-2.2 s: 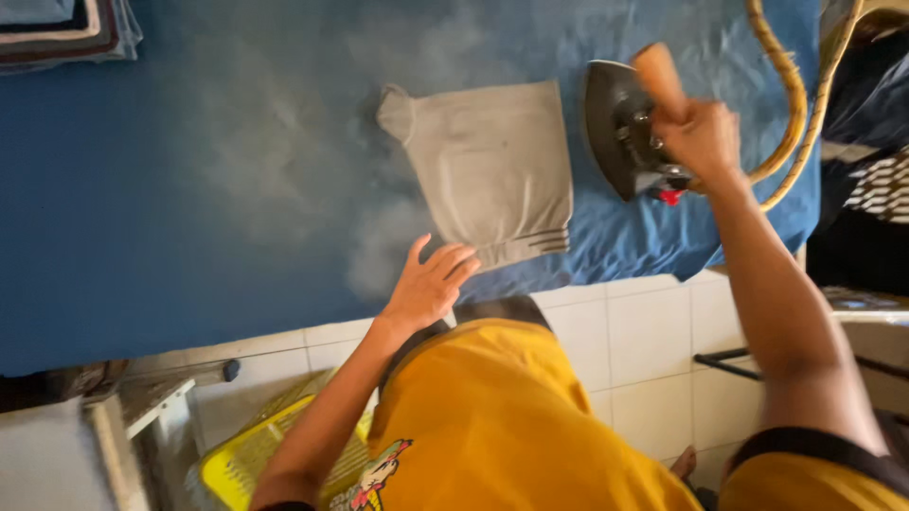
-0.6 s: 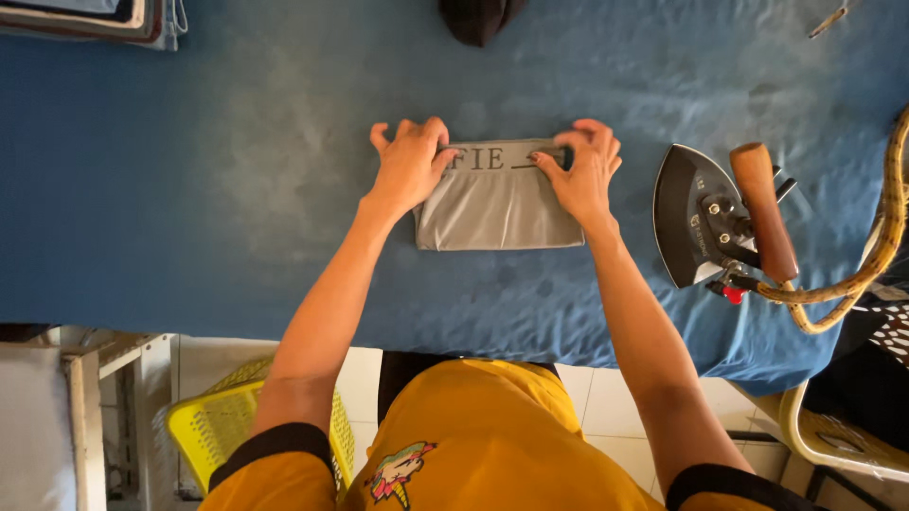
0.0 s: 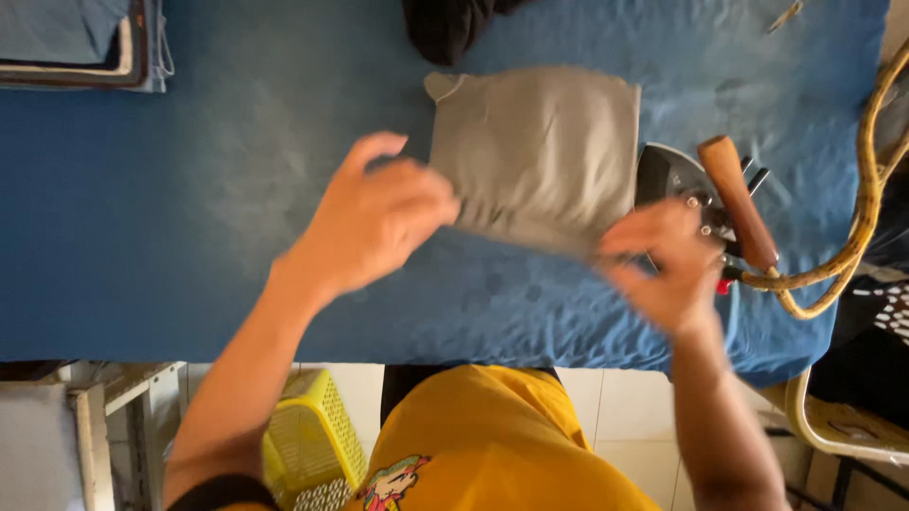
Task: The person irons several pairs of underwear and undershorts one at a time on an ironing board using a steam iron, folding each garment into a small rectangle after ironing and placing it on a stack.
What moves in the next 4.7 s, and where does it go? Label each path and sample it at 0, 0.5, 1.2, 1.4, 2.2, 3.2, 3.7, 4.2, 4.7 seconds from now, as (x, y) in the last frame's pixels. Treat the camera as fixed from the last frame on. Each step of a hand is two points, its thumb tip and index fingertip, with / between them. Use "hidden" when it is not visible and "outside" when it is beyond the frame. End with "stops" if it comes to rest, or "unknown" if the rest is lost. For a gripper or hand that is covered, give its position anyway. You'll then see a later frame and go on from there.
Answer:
steam iron with wooden handle: (696, 210) (696, 210) (696, 210) (696, 210) (444, 236) (701, 244) (697, 237) (414, 226) (663, 245)
gray boxer briefs with lettered waistband: (537, 159) (475, 257) (480, 226) (492, 241) (492, 241) (488, 223) (486, 209) (486, 209) (471, 217)
left hand: (445, 207)/(446, 216) (389, 330)/(394, 322) (483, 222)/(473, 178) (450, 217)/(430, 170) (237, 227)/(225, 212) (460, 177)/(457, 161) (423, 221)/(406, 168) (199, 183)/(157, 165) (404, 217)/(372, 194)
right hand: (609, 249)/(606, 247) (490, 357)/(490, 348) (495, 252)/(517, 216) (637, 205)/(679, 183) (457, 223)/(483, 231) (547, 220)/(566, 203) (680, 236)/(731, 218) (437, 222)/(444, 213) (672, 243)/(711, 231)

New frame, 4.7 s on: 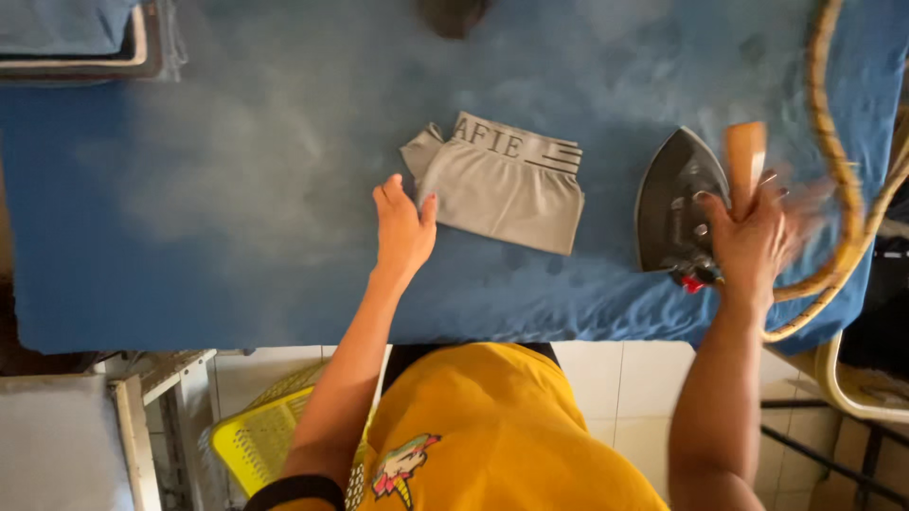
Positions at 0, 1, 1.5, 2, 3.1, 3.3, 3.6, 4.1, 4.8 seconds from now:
steam iron with wooden handle: (699, 204) hidden hidden (775, 78) stops
gray boxer briefs with lettered waistband: (500, 185) outside outside outside stops
white boxer briefs: hidden hidden hidden outside (544, 93) (609, 84) (682, 183) (480, 260) outside
crumpled black garment: (452, 14) (452, 14) (452, 14) (452, 14) outside outside outside stops
left hand: (427, 194)/(395, 172) outside outside outside (441, 26)/outside (556, 53)/outside (533, 132)/(529, 108) (400, 225)/(351, 233) (272, 124)/(228, 65)
right hand: (704, 205)/(746, 190) (215, 23)/outside outside outside (611, 97)/(607, 99) (635, 136)/(648, 140) (857, 178)/(844, 178) (636, 324)/(649, 281) outside

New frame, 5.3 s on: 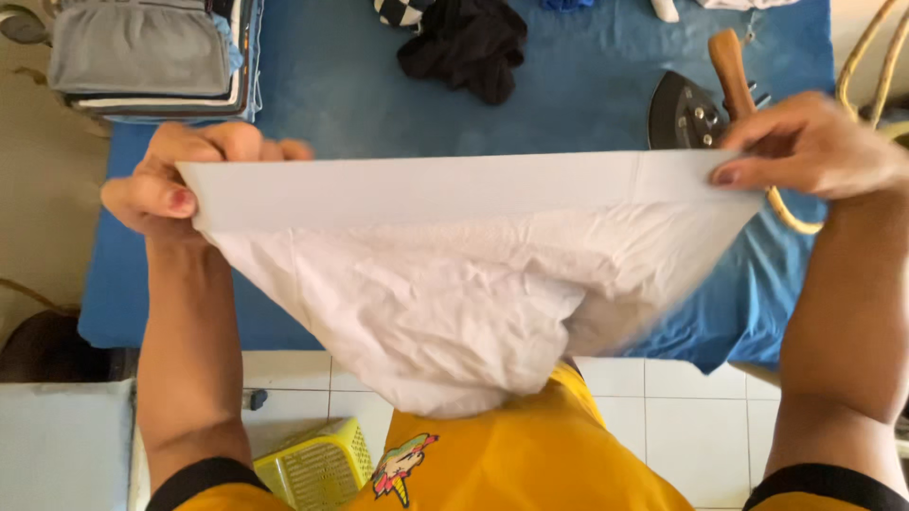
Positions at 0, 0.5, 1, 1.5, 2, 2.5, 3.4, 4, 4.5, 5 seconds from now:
white boxer briefs: (462, 270) (514, 122) (556, 353) (532, 178) (516, 196) (482, 158) (479, 217) (472, 225) (463, 211) (474, 200)
left hand: (238, 202)/(254, 188) (218, 167)/(229, 150) (272, 212)/(290, 229) (295, 171)/(287, 168) (362, 76)/(364, 65) (345, 210)/(346, 217) (391, 257)/(371, 232) (323, 158)/(320, 167) (348, 171)/(325, 168) (389, 233)/(350, 214)
right hand: (717, 179)/(717, 178) (754, 209)/(742, 207) (884, 372)/(848, 362) (833, 226)/(866, 205) (729, 157)/(747, 114) (607, 250)/(599, 249) (566, 258)/(585, 218) (506, 150)/(516, 140) (492, 152)/(499, 135) (729, 105)/(754, 87)

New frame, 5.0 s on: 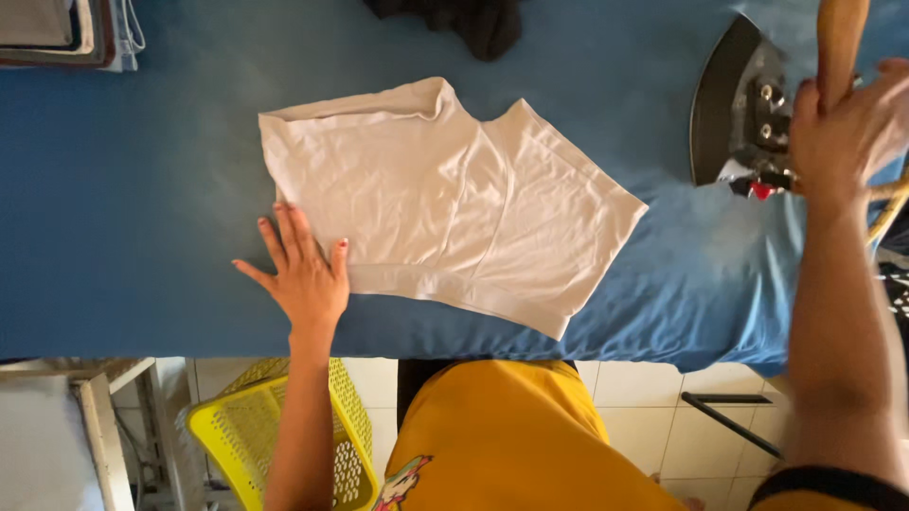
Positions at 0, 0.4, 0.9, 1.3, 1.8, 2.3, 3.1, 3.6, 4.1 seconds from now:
steam iron with wooden handle: (764, 108) (615, 224) (570, 124) (539, 212) (350, 107) (333, 131) (425, 280) (527, 293) (751, 165)
white boxer briefs: (457, 206) (432, 214) (454, 217) (437, 203) (430, 216) (434, 230) (428, 194) (430, 197) (434, 187)
left hand: (346, 238)/(294, 206) (330, 180)/(299, 140) (334, 176)/(296, 134) (285, 158)/(256, 154) (293, 256)/(293, 266) (300, 281)/(302, 285) (281, 271)/(279, 277) (184, 372)/(189, 368) (542, 325)/(540, 321)
right hand: (814, 90)/(861, 77) (635, 247)/(642, 256) (585, 107)/(604, 111) (540, 239)/(557, 231) (368, 120)/(387, 115) (333, 124)/(363, 109) (434, 281)/(452, 273) (552, 296)/(558, 288) (633, 213)/(626, 213)

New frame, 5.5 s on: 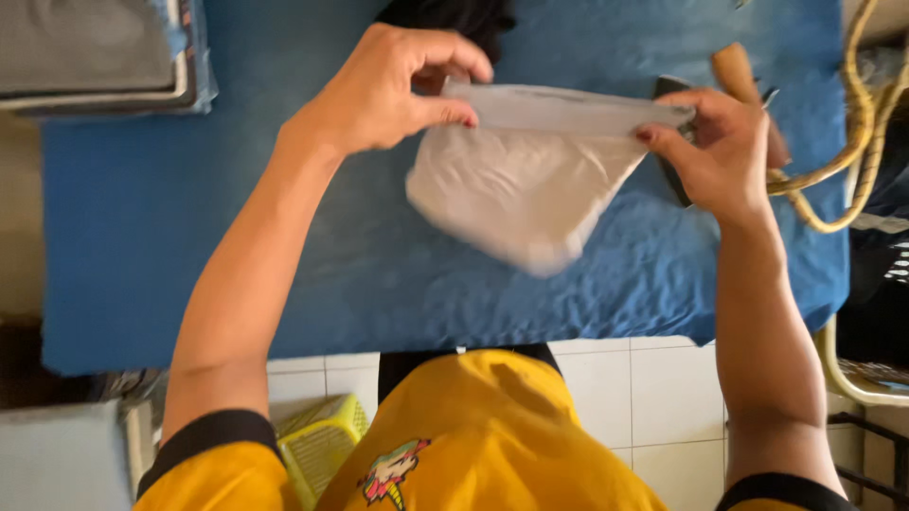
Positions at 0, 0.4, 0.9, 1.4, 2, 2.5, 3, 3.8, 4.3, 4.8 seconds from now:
steam iron with wooden handle: (710, 131) (710, 131) (710, 130) (543, 150) (573, 239) (703, 175) (703, 175) (588, 132) (466, 214) (687, 186)
white boxer briefs: (525, 173) (543, 183) (542, 189) (531, 209) (533, 185) (537, 188) (515, 177) (495, 181) (495, 181) (510, 179)
left hand: (475, 133)/(482, 84) (487, 254)/(507, 230) (516, 209)/(489, 170) (522, 294)/(491, 253) (426, 297)/(425, 289) (488, 270)/(490, 266) (473, 170)/(451, 137) (300, 241)/(269, 216) (210, 316)/(197, 303) (468, 219)/(436, 208)
right hand: (629, 137)/(647, 120) (616, 252)/(598, 231) (691, 129)/(744, 92) (546, 149)/(567, 144) (601, 242)/(618, 242) (602, 268)/(591, 259) (549, 168)/(563, 132) (588, 116)/(628, 89) (468, 189)/(492, 184) (622, 173)/(645, 160)

